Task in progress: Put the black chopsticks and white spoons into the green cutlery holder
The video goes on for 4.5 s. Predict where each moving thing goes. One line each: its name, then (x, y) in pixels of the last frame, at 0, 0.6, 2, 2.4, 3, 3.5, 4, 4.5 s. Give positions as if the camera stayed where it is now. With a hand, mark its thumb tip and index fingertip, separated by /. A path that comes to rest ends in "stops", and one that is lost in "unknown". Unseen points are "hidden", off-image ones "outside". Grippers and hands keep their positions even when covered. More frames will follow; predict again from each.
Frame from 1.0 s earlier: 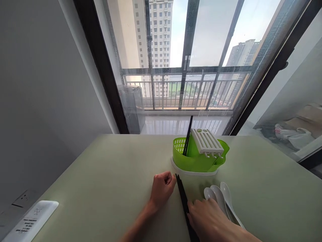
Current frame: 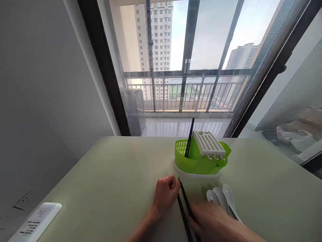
pair of black chopsticks: (189, 209) (188, 208) (181, 211) (181, 207) (182, 207) (186, 208) (193, 201) (175, 165)
left hand: (178, 179)/(170, 189) (178, 178)/(170, 188) (177, 176)/(183, 182) (172, 171)/(179, 175) (173, 171)/(178, 174) (179, 174)/(183, 179) (179, 173)/(183, 181) (153, 146)/(153, 146)
right hand: (193, 217)/(193, 221) (191, 212)/(193, 220) (179, 200)/(184, 209) (181, 201)/(188, 214) (183, 204)/(190, 217) (186, 210)/(197, 223) (194, 206)/(205, 219) (253, 171)/(254, 176)

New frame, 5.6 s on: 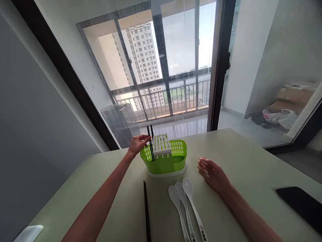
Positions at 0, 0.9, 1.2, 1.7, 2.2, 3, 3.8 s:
pair of black chopsticks: (147, 212) (147, 212) (146, 210) (131, 200) (154, 174) (181, 158) (179, 158)
left hand: (154, 138)/(151, 138) (141, 195)/(137, 201) (145, 201)/(143, 205) (132, 199)/(133, 207) (152, 159)/(158, 162) (174, 148)/(177, 147) (171, 148)/(173, 145)
right hand: (202, 159)/(205, 164) (188, 170)/(191, 175) (186, 171)/(190, 177) (186, 172)/(190, 178) (187, 171)/(190, 177) (198, 172)/(197, 182) (199, 172)/(199, 182)

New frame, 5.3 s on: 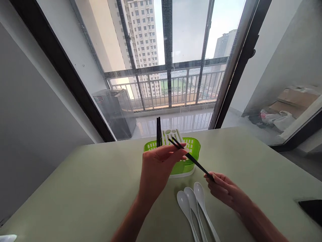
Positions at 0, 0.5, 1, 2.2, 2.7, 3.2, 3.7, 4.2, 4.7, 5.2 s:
pair of black chopsticks: (192, 159) (188, 159) (186, 157) (186, 156) (105, 126) (133, 148) (144, 151) (147, 143) stops
left hand: (187, 149)/(186, 144) (181, 146)/(179, 147) (180, 144)/(176, 147) (174, 142)/(171, 141) (72, 124)/(74, 125) (139, 136)/(136, 131) (150, 138)/(148, 135) (144, 136)/(142, 129) (160, 149)/(160, 155) (162, 151)/(161, 157)
right hand: (212, 176)/(205, 180) (211, 178)/(201, 180) (210, 172)/(201, 176) (212, 175)/(209, 174) (215, 175)/(208, 168) (214, 175)/(207, 170) (212, 173)/(205, 170) (207, 172)/(201, 172) (200, 173)/(197, 176) (199, 187)/(195, 189)

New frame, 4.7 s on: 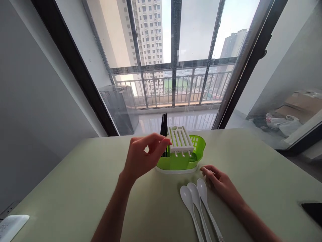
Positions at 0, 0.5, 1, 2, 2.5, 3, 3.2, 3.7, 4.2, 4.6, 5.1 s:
white spoon: (207, 206) (207, 208) (213, 204) (169, 167) (157, 142) (162, 151) (163, 152) (162, 155) stops
left hand: (168, 141)/(168, 147) (171, 143)/(169, 149) (194, 159)/(190, 166) (175, 144)/(169, 163) (160, 139)/(164, 144) (163, 150)/(170, 148) (166, 153)/(169, 151) (165, 158)/(166, 156) (168, 157)/(168, 156) (165, 157)/(167, 156) (181, 193)/(176, 177)
right hand: (203, 169)/(200, 172) (201, 182)/(198, 185) (206, 176)/(201, 177) (214, 174)/(206, 173) (212, 176)/(204, 175) (211, 176)/(203, 176) (210, 176)/(203, 176) stops

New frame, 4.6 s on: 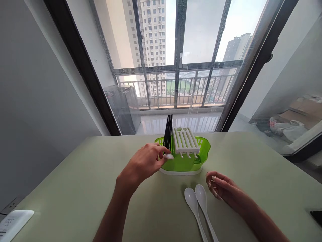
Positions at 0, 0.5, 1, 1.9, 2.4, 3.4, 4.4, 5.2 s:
white spoon: (196, 214) (196, 214) (184, 191) (151, 129) (154, 142) (157, 153) stops
white spoon: (206, 212) (206, 212) (206, 212) (206, 212) (206, 212) (206, 212) (207, 199) (153, 133)
left hand: (170, 157)/(172, 156) (187, 194)/(182, 178) unknown

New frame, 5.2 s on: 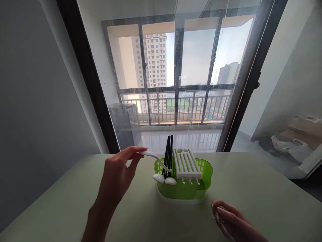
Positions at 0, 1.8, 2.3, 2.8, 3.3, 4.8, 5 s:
white spoon: (157, 159) (204, 154) stops
left hand: (144, 154)/(147, 150) (209, 183)/(195, 165) (210, 186)/(196, 162) (156, 188)/(157, 175) (143, 191)/(146, 179) (136, 193)/(143, 192) (136, 193)/(144, 194)
right hand: (220, 211)/(213, 208) (216, 205)/(209, 205) (218, 201)/(211, 202) (218, 205)/(210, 204) (216, 207)/(210, 207) (212, 207)/(208, 210) (213, 207)/(208, 211)

